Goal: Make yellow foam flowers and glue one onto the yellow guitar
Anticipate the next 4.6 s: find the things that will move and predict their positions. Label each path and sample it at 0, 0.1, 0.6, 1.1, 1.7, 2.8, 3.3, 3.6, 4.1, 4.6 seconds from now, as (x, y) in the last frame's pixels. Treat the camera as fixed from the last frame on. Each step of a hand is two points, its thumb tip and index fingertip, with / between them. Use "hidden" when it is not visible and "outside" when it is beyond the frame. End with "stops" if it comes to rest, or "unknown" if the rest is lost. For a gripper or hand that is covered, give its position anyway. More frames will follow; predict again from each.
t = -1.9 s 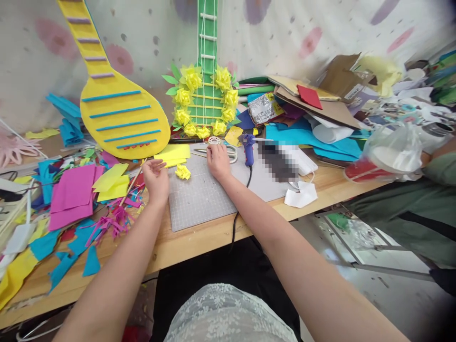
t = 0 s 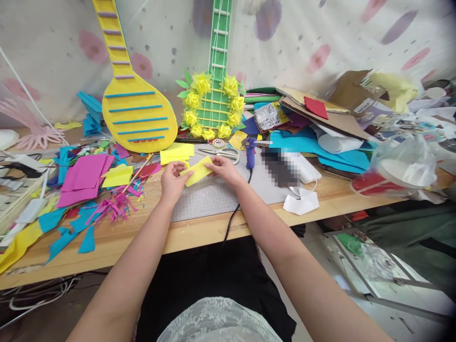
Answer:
yellow foam piece: (197, 171) (198, 171) (197, 172) (197, 174) (198, 177) (197, 178) (207, 177) stops
left hand: (196, 172)/(184, 165) (195, 172)/(184, 164) (192, 170)/(180, 162) (199, 172)/(192, 161) (203, 172)/(198, 162) (203, 172)/(196, 162) (139, 164)/(135, 158) (119, 176)/(122, 167) (114, 172)/(121, 152) (126, 159)/(124, 144)
right hand: (203, 166)/(207, 166) (203, 167)/(207, 166) (203, 169)/(208, 165) (203, 170)/(208, 166) (200, 168)/(202, 160) (199, 166)/(203, 161) (211, 166)/(214, 163) (213, 168)/(213, 164) (212, 168)/(213, 164) (210, 165)/(212, 161)

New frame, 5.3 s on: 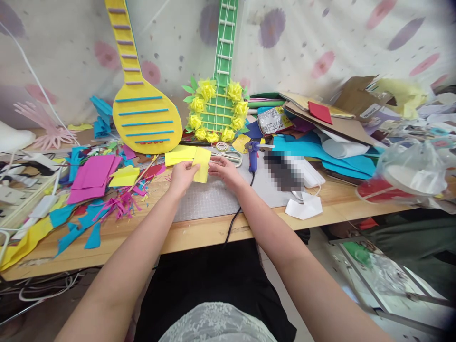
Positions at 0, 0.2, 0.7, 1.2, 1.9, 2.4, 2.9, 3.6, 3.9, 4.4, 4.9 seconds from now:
left hand: (202, 166)/(203, 164) (203, 166)/(203, 165) (200, 169)/(199, 170) (201, 171)/(197, 170) (202, 167)/(198, 167) (200, 167)/(195, 166) (201, 166)/(194, 166) (195, 155)/(193, 159) (190, 151)/(191, 155) (206, 159)/(202, 160) (209, 161)/(205, 161)
right hand: (208, 164)/(210, 160) (206, 166)/(210, 166) (205, 171)/(206, 167) (204, 171)/(207, 165) (205, 167)/(206, 163) (202, 172)/(205, 166) (199, 174)/(204, 169) (198, 175)/(204, 171) (199, 174)/(204, 171) (201, 171)/(206, 169) (202, 168)/(205, 168)

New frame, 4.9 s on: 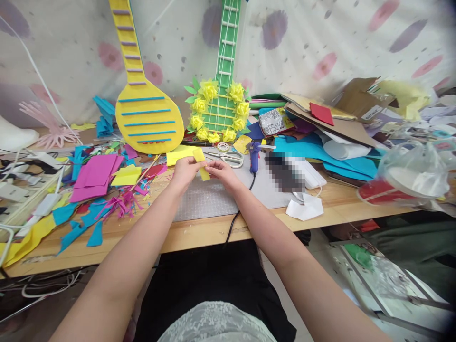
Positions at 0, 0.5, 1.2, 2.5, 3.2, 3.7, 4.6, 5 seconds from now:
yellow foam piece: (202, 165) (199, 165) (192, 158) (204, 167) (203, 162) stops
left hand: (210, 161)/(206, 161) (208, 161)/(202, 161) (200, 152)/(194, 153) (206, 160)/(200, 157) (206, 164)/(205, 162) (203, 166)/(204, 164) (206, 161)/(201, 162) (211, 161)/(205, 158)

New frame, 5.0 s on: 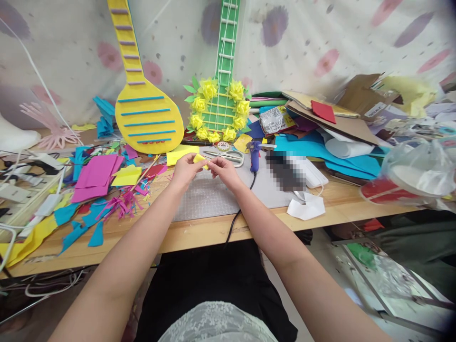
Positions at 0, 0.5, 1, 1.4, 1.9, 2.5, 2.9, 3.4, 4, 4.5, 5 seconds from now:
yellow foam piece: (200, 161) (203, 166) (205, 165) (200, 164) (197, 162) (178, 159) (175, 158) (183, 160) (174, 155) (169, 153) (176, 154)
white-handled scissors: (228, 157) (228, 157) (228, 157) (228, 157) (228, 157) (224, 155) (222, 156) (198, 152) (201, 155) (195, 165) (192, 161)
left hand: (210, 161)/(205, 158) (209, 160)/(203, 160) (206, 158)/(200, 162) (203, 157)/(196, 162) (197, 158)/(193, 160) (175, 157)/(174, 156) (180, 158)/(175, 155) (183, 157)/(182, 157) (171, 156)/(170, 152) (167, 154)/(166, 151) (174, 156)/(173, 152)
right hand: (206, 162)/(209, 167) (205, 164)/(209, 168) (210, 159)/(214, 163) (202, 162)/(207, 165) (201, 158)/(204, 160) (231, 158)/(229, 156) (225, 159)/(228, 155) (186, 157)/(194, 159) (193, 152)/(199, 162) (197, 152)/(198, 182) (195, 148)/(194, 176)

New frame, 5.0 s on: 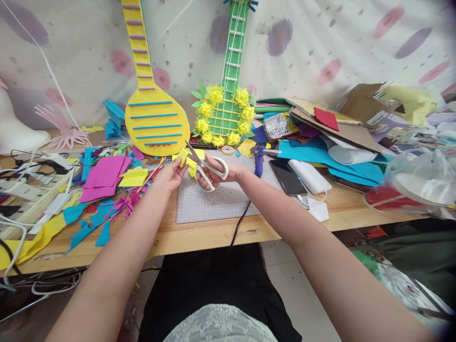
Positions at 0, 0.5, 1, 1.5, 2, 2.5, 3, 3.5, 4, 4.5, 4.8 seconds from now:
yellow foam piece: (182, 157) (179, 156) (188, 162) (200, 161) (213, 162) (205, 162) (197, 151) (199, 149) (203, 153) stops
white-handled scissors: (202, 164) (206, 159) (211, 150) (220, 149) (237, 156) (237, 158) (221, 164) stops
left hand: (180, 158)/(180, 155) (178, 159)/(175, 156) (194, 165)/(185, 158) (198, 158)/(197, 159) (218, 163)/(214, 164) (207, 160)/(205, 164) (199, 152)/(197, 153) (202, 150)/(200, 149) (205, 153)/(203, 151) stops
right hand: (202, 151)/(200, 178) (207, 145)/(206, 167) (196, 165)/(205, 161) (203, 157)/(213, 155) (219, 162)/(229, 161) (222, 164)/(229, 165) (213, 172)/(221, 175) (212, 164)/(216, 177) (213, 164)/(218, 177) stops

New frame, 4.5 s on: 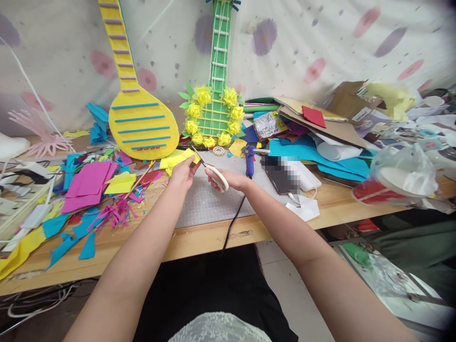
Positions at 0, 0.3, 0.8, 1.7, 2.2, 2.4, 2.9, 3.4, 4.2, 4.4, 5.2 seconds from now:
yellow foam piece: (192, 156) (194, 156) (194, 160) (193, 165) (194, 166) (195, 165) (193, 166) (202, 167) (203, 161) (208, 167) (185, 153)
white-handled scissors: (208, 168) (209, 168) (210, 171) (212, 176) (212, 175) (212, 174) (212, 175) (218, 168) (222, 157) (221, 157) (205, 170)
left hand: (194, 156)/(191, 155) (194, 156)/(192, 154) (194, 157)/(192, 154) (194, 163)/(195, 160) (195, 164)/(196, 161) (196, 164)/(197, 161) (195, 165)/(196, 161) (204, 167)/(201, 165) (201, 163)/(199, 165) (204, 161)/(202, 164) (189, 153)/(185, 152)

